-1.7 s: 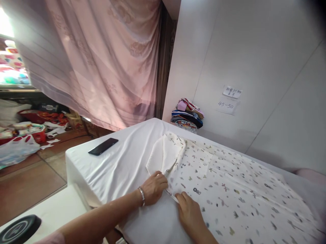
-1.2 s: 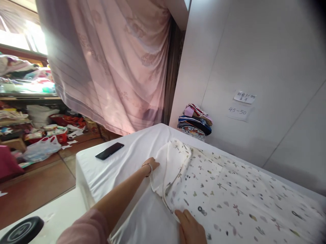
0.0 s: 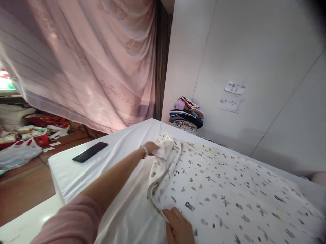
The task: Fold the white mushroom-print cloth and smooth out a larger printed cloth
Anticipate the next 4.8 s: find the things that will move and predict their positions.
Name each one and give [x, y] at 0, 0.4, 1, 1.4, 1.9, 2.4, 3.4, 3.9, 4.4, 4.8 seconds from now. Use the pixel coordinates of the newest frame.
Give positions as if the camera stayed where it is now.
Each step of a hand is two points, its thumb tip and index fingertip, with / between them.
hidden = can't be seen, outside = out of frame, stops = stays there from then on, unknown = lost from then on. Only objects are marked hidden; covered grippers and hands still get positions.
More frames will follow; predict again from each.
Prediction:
white mushroom-print cloth: [224, 191] [221, 190] [221, 189] [222, 190] [222, 192] [223, 193] [221, 187] [204, 187] [185, 176] [176, 166]
left hand: [158, 148]/[157, 150] [136, 145]/[134, 144] [172, 157]/[167, 152] [168, 158]/[167, 158] [169, 152]/[169, 153] [168, 153]/[169, 152] unknown
right hand: [170, 225]/[162, 213] [170, 226]/[162, 213] [171, 228]/[162, 215] [170, 228]/[162, 215] [169, 227]/[162, 214] [168, 228]/[162, 214] [165, 228]/[161, 213] [163, 227]/[156, 224] unknown

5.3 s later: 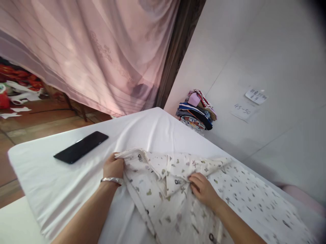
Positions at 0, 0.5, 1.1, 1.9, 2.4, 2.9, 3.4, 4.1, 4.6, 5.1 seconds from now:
white mushroom-print cloth: [216, 200] [216, 212] [199, 190] [200, 174] [208, 185] [204, 181] [201, 164] [204, 161] [203, 159] [202, 158]
right hand: [193, 183]/[188, 181] [181, 156]/[176, 152] [179, 138]/[177, 136] [164, 156]/[163, 149] [160, 162]/[159, 155] [187, 150]/[184, 150] [164, 134]/[166, 138] [170, 139]/[169, 139] [167, 138]/[168, 140] [164, 139]/[167, 140]

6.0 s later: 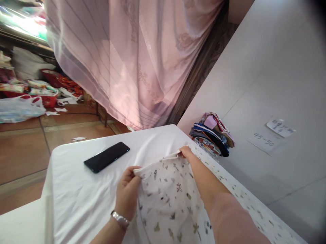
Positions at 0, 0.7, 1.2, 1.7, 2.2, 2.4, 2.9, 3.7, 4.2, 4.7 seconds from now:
white mushroom-print cloth: [199, 200] [209, 200] [212, 207] [227, 227] outside outside outside outside outside outside
left hand: [142, 180]/[142, 172] [128, 174]/[125, 162] [126, 173]/[123, 162] [126, 173]/[124, 161] [126, 174]/[125, 162] [122, 176]/[123, 163] [113, 185]/[119, 168] [135, 225]/[133, 230] [125, 232]/[131, 231] [133, 236]/[149, 240]
right hand: [178, 147]/[178, 147] [174, 158]/[172, 155] [159, 186]/[158, 174] outside/[190, 239] unknown

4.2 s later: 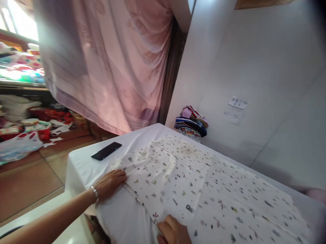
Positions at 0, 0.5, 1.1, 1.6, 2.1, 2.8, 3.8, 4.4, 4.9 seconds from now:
white mushroom-print cloth: [209, 190] [210, 200] [214, 202] [211, 197] [209, 197] [205, 191] [201, 187] [201, 185] [200, 184]
left hand: [123, 180]/[128, 182] [129, 183]/[139, 183] [132, 180]/[137, 182] [124, 185]/[130, 188] [134, 193]/[136, 192] [131, 194]/[130, 195] [124, 196]/[130, 194] [124, 190]/[126, 191] [120, 182]/[123, 183]
right hand: [163, 235]/[162, 235] [167, 233]/[167, 233] outside/[162, 229] [174, 242]/[163, 224] [162, 225]/[158, 227] [167, 235]/[157, 233] [169, 228]/[159, 226] [168, 232]/[156, 224] [167, 233]/[153, 224]

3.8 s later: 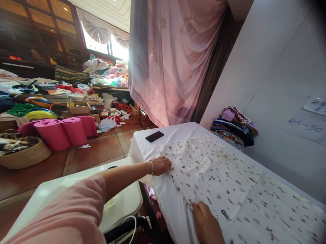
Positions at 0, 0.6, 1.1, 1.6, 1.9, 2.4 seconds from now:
white mushroom-print cloth: [242, 193] [243, 192] [241, 190] [248, 198] [250, 203] [252, 201]
left hand: [166, 171]/[170, 172] [166, 167]/[167, 168] [163, 160]/[165, 161] [165, 169]/[171, 170] [174, 180]/[182, 182] [169, 173]/[174, 176]
right hand: [201, 214]/[191, 208] [200, 217]/[189, 204] [198, 217]/[187, 204] [193, 209]/[184, 194] [191, 201]/[185, 197] [188, 208]/[183, 202]

